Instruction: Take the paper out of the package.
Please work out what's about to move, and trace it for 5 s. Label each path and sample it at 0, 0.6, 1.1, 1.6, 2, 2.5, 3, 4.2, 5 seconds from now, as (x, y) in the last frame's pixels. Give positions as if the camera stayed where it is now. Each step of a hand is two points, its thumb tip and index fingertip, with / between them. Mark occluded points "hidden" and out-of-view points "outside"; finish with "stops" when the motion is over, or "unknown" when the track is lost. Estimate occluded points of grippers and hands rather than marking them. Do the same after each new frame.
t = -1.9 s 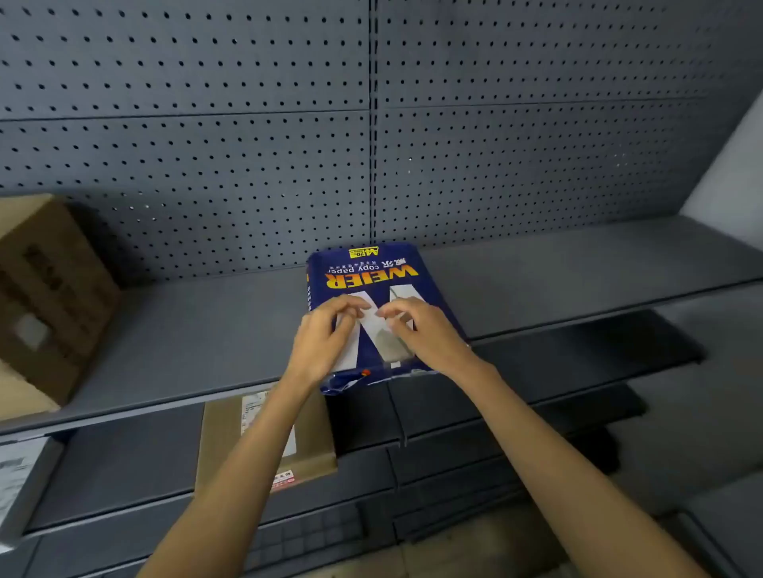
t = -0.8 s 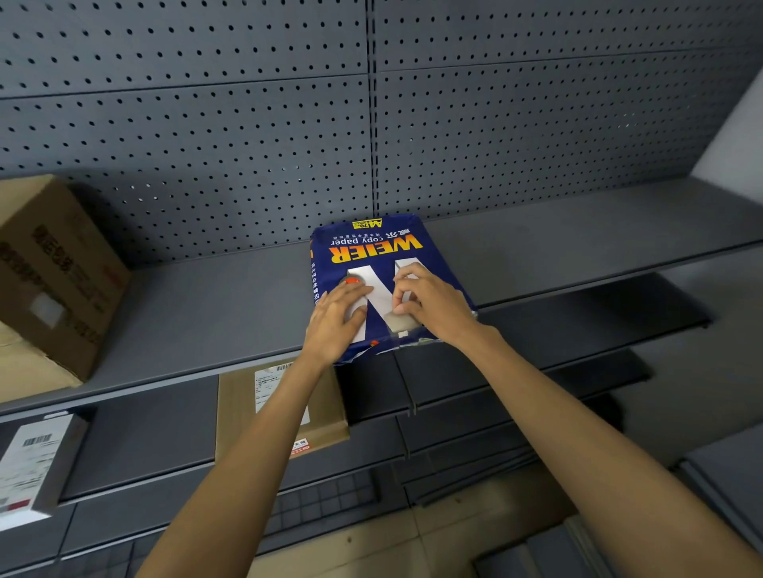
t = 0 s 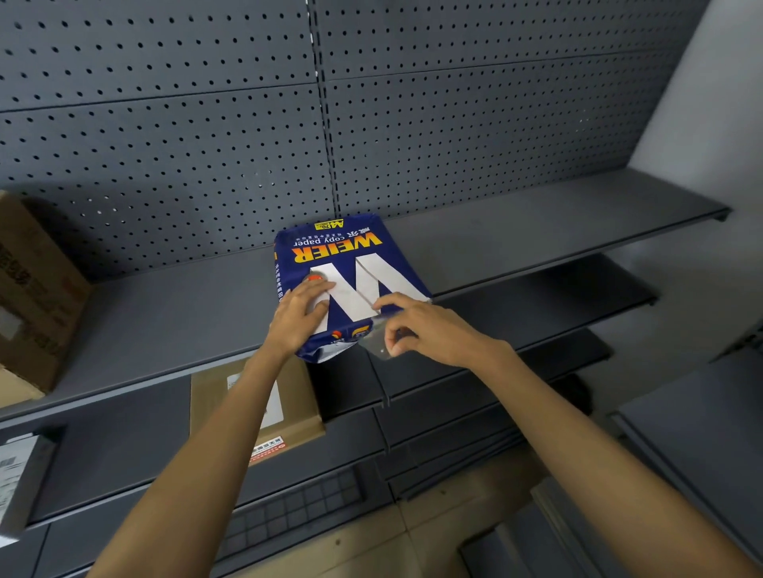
left hand: (324, 300)/(329, 284) (354, 348)/(348, 308) (326, 313)/(325, 293) (348, 317)/(349, 313) (356, 339)/(349, 328) (358, 332)/(348, 311) (344, 329)/(353, 314) (347, 314)/(350, 309) (346, 321)/(349, 316)
right hand: (391, 349)/(393, 352) (383, 370)/(376, 361) (384, 328)/(367, 327) (377, 336)/(375, 322) (386, 344)/(371, 333) (396, 360)/(357, 329) (382, 319)/(369, 301) (373, 315)/(375, 310) (385, 316)/(379, 309)

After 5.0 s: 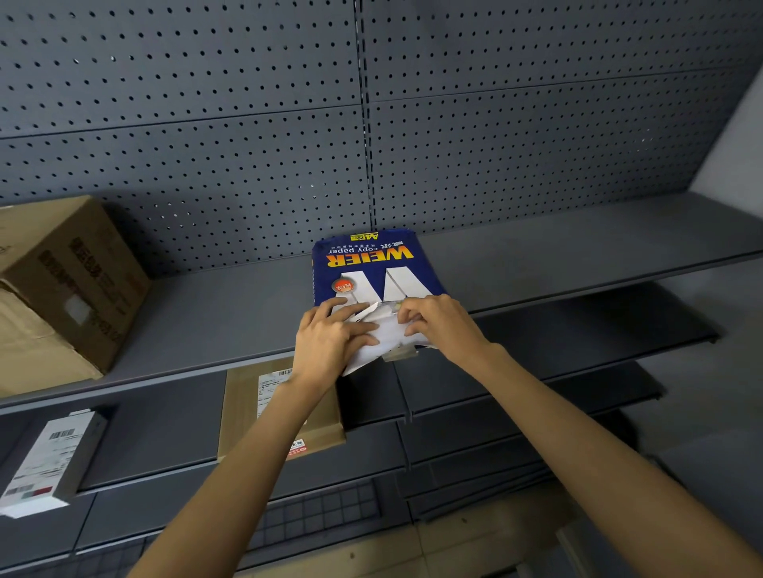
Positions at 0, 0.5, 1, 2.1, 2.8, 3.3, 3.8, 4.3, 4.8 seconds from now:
stack of white paper sheets: (383, 334) (385, 333) (388, 332) (400, 363) (403, 366) (403, 410) (401, 458) (387, 524) (282, 539)
left hand: (371, 332)/(374, 328) (368, 333)/(368, 328) (371, 330)/(371, 323) (375, 379)/(371, 367) (350, 351)/(325, 349) (350, 422)/(313, 378) (337, 427)/(329, 424) (313, 494)/(312, 469) (198, 536)/(200, 512)
right hand: (410, 331)/(404, 324) (408, 323)/(403, 322) (407, 319)/(402, 316) (433, 380)/(423, 372) (455, 340)/(470, 326) (459, 418)/(465, 402) (465, 506)/(472, 481) (455, 479)/(456, 501) (350, 478)/(361, 501)

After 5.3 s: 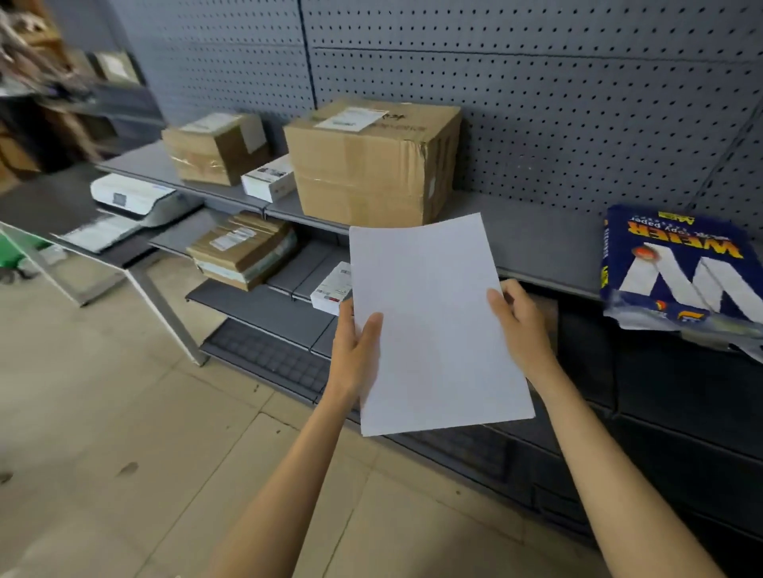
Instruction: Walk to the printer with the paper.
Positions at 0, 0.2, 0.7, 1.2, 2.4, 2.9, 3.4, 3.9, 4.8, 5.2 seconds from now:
stack of white paper sheets: (432, 324) (387, 315) (288, 349) (179, 381) outside outside outside outside (11, 165) (37, 154)
left hand: (377, 316)/(374, 299) (334, 315)/(326, 304) (228, 373)/(216, 364) (101, 416)/(90, 415) outside outside outside outside outside (5, 145)/(19, 156)
right hand: (489, 292)/(495, 312) (438, 274)/(441, 291) (326, 296)/(338, 312) (214, 317)/(230, 328) (13, 250)/(40, 264) outside/(4, 227) outside outside (34, 144)/(37, 152) (60, 135)/(58, 142)

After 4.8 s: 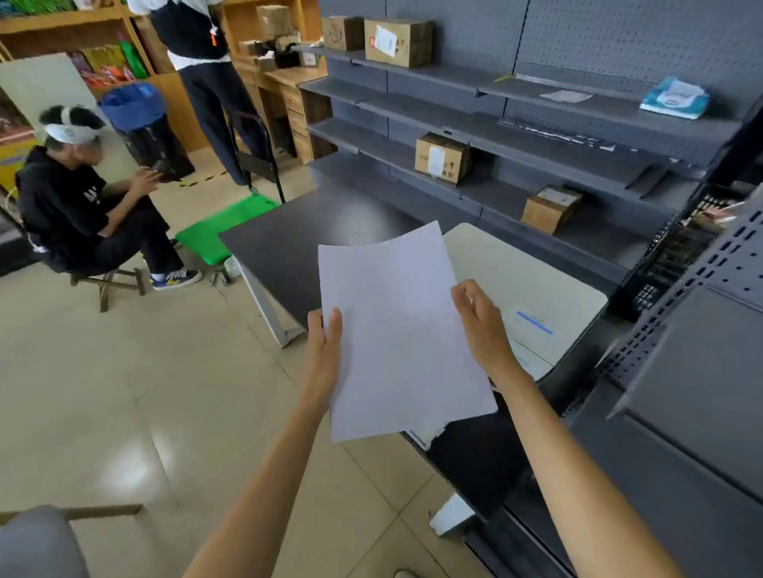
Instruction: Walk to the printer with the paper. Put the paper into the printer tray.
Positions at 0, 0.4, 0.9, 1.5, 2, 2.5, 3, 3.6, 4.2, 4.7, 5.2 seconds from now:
stack of white paper sheets: (399, 331) (430, 292) (425, 263) (419, 317) (393, 368) (384, 396) (393, 389) (399, 383) (412, 381) (416, 381) (418, 382)
left hand: (335, 309)/(340, 321) (377, 262)/(381, 273) (388, 236)/(392, 235) (390, 286)/(401, 278) (365, 337)/(375, 333) (358, 363)/(366, 361) (368, 357)/(380, 351) (373, 353)/(385, 343) (387, 350)/(398, 334) (395, 347)/(403, 331) (386, 351)/(396, 339)
right hand: (454, 288)/(454, 307) (489, 258)/(485, 279) (487, 250)/(479, 263) (479, 335)/(473, 331) (443, 392)/(435, 395) (428, 419)/(422, 422) (437, 415)/(430, 420) (442, 406)/(436, 409) (457, 396)/(456, 402) (454, 406)/(458, 407) (460, 410)/(462, 408)

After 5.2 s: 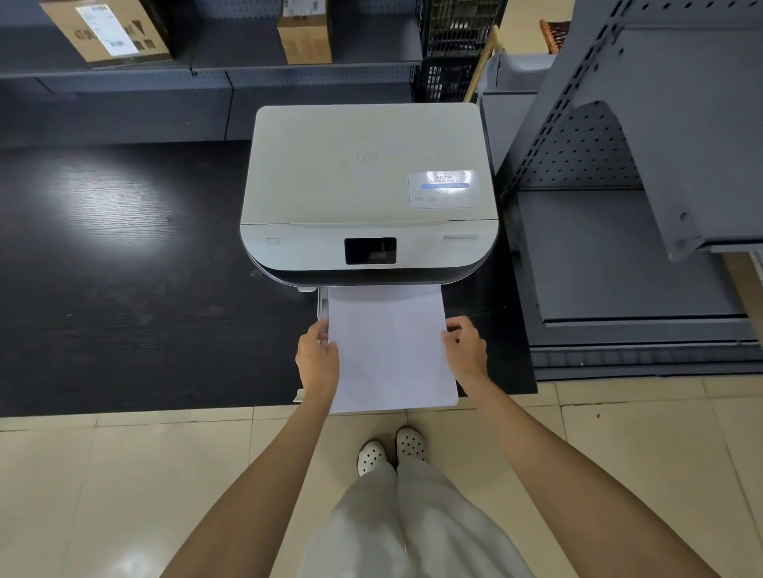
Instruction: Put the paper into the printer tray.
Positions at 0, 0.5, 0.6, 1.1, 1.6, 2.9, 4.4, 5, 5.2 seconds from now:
left hand: (327, 345)/(323, 321) (321, 330)/(317, 305) (318, 333)/(317, 306) (319, 357)/(319, 330) (319, 355)/(323, 333) (315, 354)/(322, 331) stops
right hand: (448, 332)/(445, 327) (439, 317)/(440, 310) (438, 314)/(439, 308) (444, 345)/(447, 320) (446, 341)/(442, 329) (426, 333)/(437, 297) (425, 339)/(429, 298) (429, 337)/(435, 296) (426, 331)/(434, 294)

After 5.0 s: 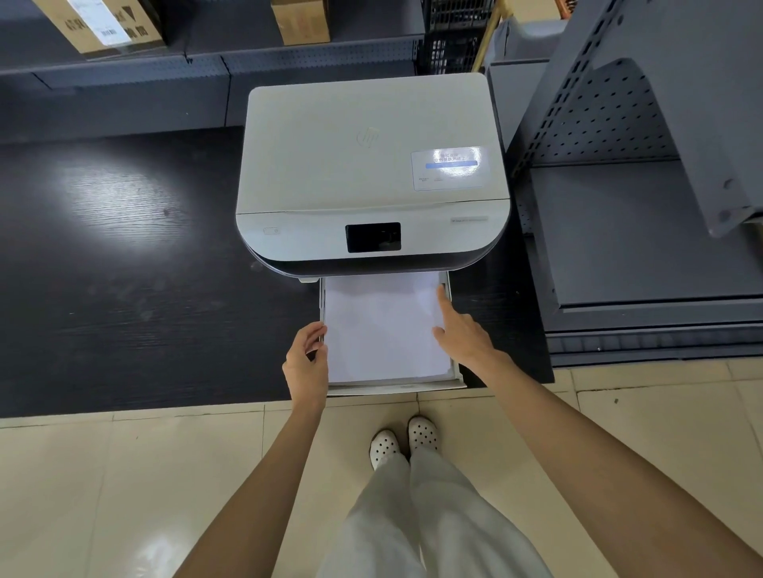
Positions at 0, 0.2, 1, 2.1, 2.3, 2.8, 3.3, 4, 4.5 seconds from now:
left hand: (319, 345)/(321, 326) (320, 345)/(321, 325) (348, 362)/(335, 336) (352, 377)/(329, 331) (353, 379)/(328, 331) (351, 356)/(319, 324) (324, 330)/(308, 308) (322, 322)/(317, 310) (326, 317)/(317, 304)
right hand: (438, 327)/(443, 283) (434, 321)/(442, 281) (424, 354)/(435, 313) (407, 374)/(417, 321) (411, 371)/(420, 318) (413, 364)/(426, 317) (446, 312)/(455, 299) (450, 308)/(455, 301) (452, 309)/(453, 302)

